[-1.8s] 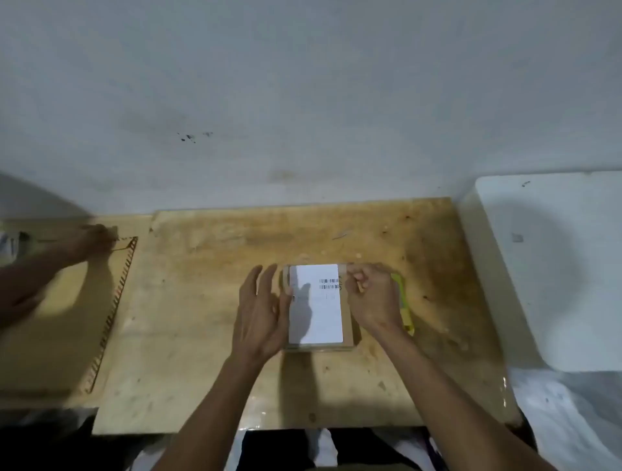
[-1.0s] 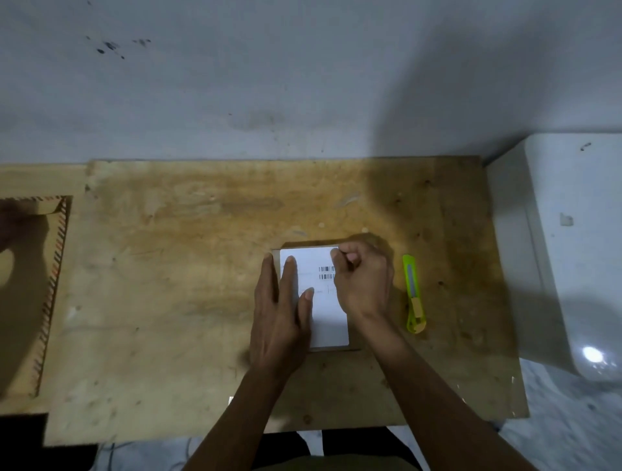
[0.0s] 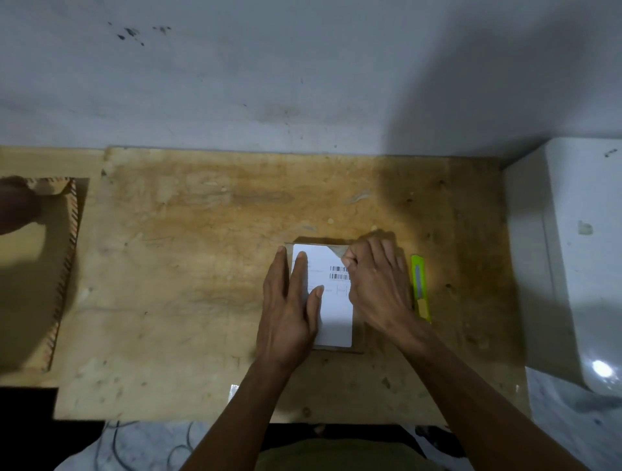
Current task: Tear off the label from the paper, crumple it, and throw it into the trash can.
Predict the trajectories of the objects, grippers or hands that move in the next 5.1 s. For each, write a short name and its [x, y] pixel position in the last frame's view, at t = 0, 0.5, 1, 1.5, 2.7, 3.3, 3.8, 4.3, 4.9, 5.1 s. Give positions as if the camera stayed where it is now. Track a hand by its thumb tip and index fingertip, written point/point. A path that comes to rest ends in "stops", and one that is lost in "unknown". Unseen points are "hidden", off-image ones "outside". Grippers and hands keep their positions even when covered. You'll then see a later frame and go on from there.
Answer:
white barcode label: [327, 295] [327, 294] [323, 295] [324, 298] [346, 310] [405, 291] [388, 269] [393, 321] [350, 439] outside
small brown cardboard box: [327, 297] [327, 296] [323, 297] [324, 297] [323, 292] [325, 297] [326, 303] [338, 417] stops
left hand: [316, 290]/[298, 252] [315, 289]/[293, 255] [305, 289]/[284, 258] [288, 289]/[280, 262] [290, 289]/[280, 260] [292, 291]/[281, 262] [295, 291]/[281, 261] [376, 312]/[366, 260] [313, 404]/[321, 377] [304, 455]/[308, 438]
right hand: [356, 265]/[355, 264] [339, 261]/[347, 254] [348, 253]/[349, 260] [352, 250]/[352, 255] [392, 311]/[394, 314] [458, 277]/[455, 281] [433, 263]/[435, 269] [431, 288]/[422, 290] [348, 408]/[347, 378] [330, 460]/[338, 434]

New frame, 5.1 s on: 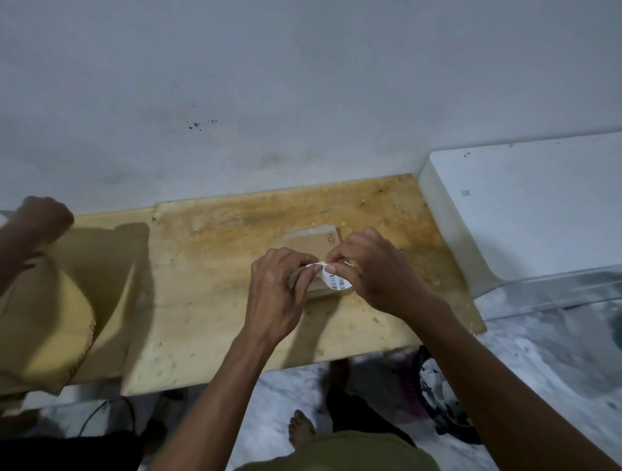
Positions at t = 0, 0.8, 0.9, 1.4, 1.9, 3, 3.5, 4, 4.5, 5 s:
white barcode label: [332, 276] [421, 227] [396, 231] [378, 248] [379, 253] [446, 266] [578, 384] [578, 401] [541, 387] hidden
torn white label piece: hidden [315, 242] [341, 244] [368, 266] [359, 263] [341, 253] [458, 317] [542, 374] [515, 363] hidden
left hand: [314, 264]/[315, 263] [295, 222]/[298, 227] [318, 221]/[319, 223] [367, 226]/[363, 220] [358, 235]/[360, 242] [331, 230]/[335, 234] [455, 295]/[452, 300] [544, 359]/[541, 362] [523, 370]/[511, 357] [555, 356]/[542, 348]
right hand: [328, 267]/[331, 265] [438, 211]/[433, 216] [413, 214]/[411, 217] [381, 220]/[382, 215] [384, 230]/[377, 228] [475, 246]/[472, 249] outside [599, 409]/[592, 410] [548, 389]/[545, 391] [595, 382]/[593, 381]

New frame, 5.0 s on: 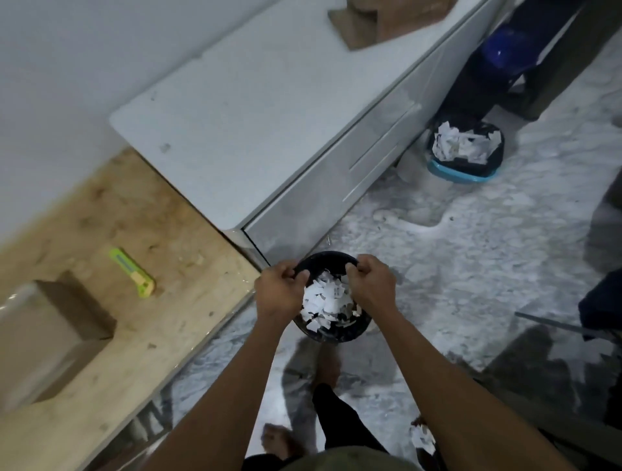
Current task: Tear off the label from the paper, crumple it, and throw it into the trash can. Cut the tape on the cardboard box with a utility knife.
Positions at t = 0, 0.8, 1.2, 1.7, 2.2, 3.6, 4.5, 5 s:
small brown cardboard box: [44, 342] [44, 342] [44, 342] [31, 338] [34, 339] [38, 337] [41, 338] [44, 337]
green and yellow utility knife: [132, 272] [132, 272] [132, 272] [120, 266] [67, 265] outside stops
left hand: [304, 271]/[298, 266] outside outside outside outside outside [2, 346]/outside [4, 345]/outside
right hand: [349, 265]/[355, 261] [80, 416]/[85, 391] [83, 308]/[88, 298] [120, 277]/[122, 269] [49, 279]/[57, 260] outside outside outside

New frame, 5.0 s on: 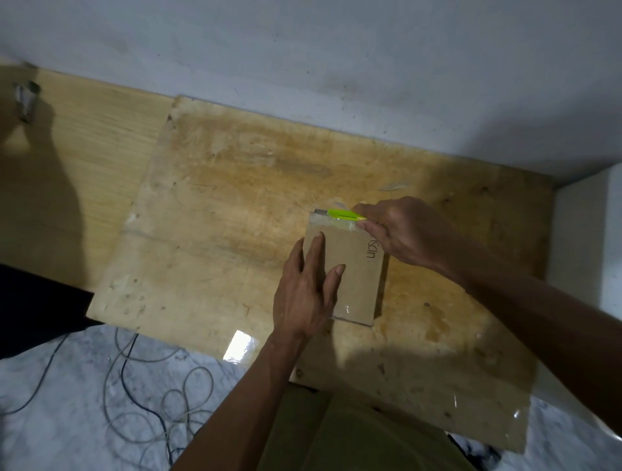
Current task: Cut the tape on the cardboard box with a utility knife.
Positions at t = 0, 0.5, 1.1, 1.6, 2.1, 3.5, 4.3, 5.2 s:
green and yellow utility knife: [352, 216] [350, 215] [347, 216] [365, 219] [385, 225] [449, 249] [395, 243] [393, 282]
left hand: [339, 266]/[318, 233] [338, 267]/[317, 233] [338, 267]/[317, 233] [338, 265]/[316, 233] [340, 267]/[322, 233] [348, 268]/[324, 233] [317, 282]/[294, 232] [338, 274]/[330, 228]
right hand: [358, 219]/[353, 206] [357, 217]/[350, 201] [355, 220]/[350, 204] [370, 227]/[379, 223] [390, 235]/[401, 231] [456, 259]/[445, 261] [396, 255]/[388, 274] [391, 292]/[407, 267]

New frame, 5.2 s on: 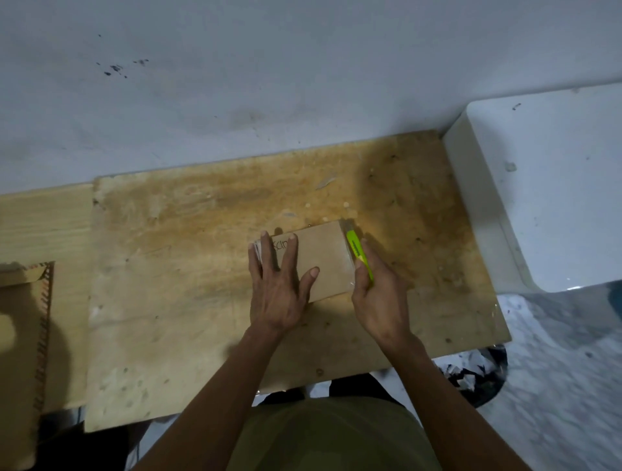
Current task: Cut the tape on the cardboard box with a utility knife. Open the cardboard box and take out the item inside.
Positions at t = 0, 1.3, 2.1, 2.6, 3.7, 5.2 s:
small brown cardboard box: [304, 264] [307, 264] [309, 263] [309, 263] [313, 260] [306, 244]
green and yellow utility knife: [359, 253] [361, 277] [394, 321] [407, 259] [392, 240] [393, 248]
left hand: [314, 269]/[290, 236] [316, 271]/[291, 240] [315, 270]/[292, 237] [314, 271]/[291, 236] [316, 270]/[291, 234] [287, 239]/[262, 223]
right hand: [361, 261]/[364, 237] [369, 291]/[364, 264] [393, 327]/[393, 320] [409, 273]/[404, 243] [391, 249]/[400, 245] [330, 240]/[342, 202]

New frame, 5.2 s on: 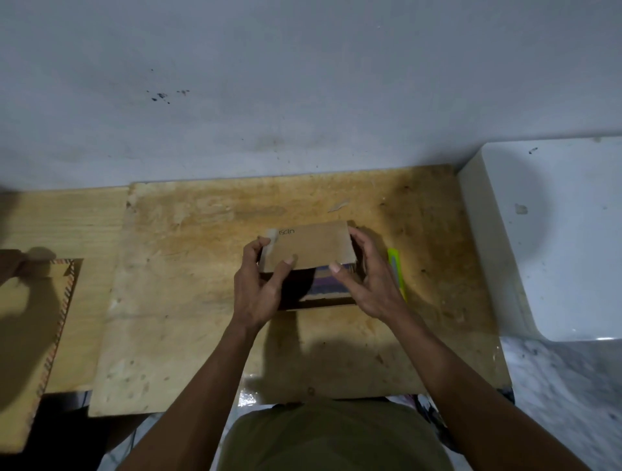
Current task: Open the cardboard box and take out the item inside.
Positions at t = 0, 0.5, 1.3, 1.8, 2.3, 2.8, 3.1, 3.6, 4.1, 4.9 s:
small brown cardboard box: [309, 264] [315, 297] [316, 278] [315, 271] [311, 273] [310, 273] [310, 281] [309, 281] [310, 281] [313, 322]
left hand: [292, 258]/[271, 240] [284, 271]/[272, 258] [280, 237]/[258, 209] [291, 238]/[268, 211] [301, 253]/[281, 225] [305, 282]/[284, 251] [305, 321]/[285, 292] [290, 285]/[271, 267] [256, 232]/[243, 236] [227, 250]/[272, 275]
right hand: [332, 263]/[348, 228] [344, 271]/[351, 249] [341, 236]/[358, 200] [329, 239]/[337, 201] [325, 251]/[341, 222] [325, 271]/[341, 240] [324, 315]/[335, 285] [332, 280]/[341, 258] [352, 223]/[366, 219] [386, 239]/[349, 260]

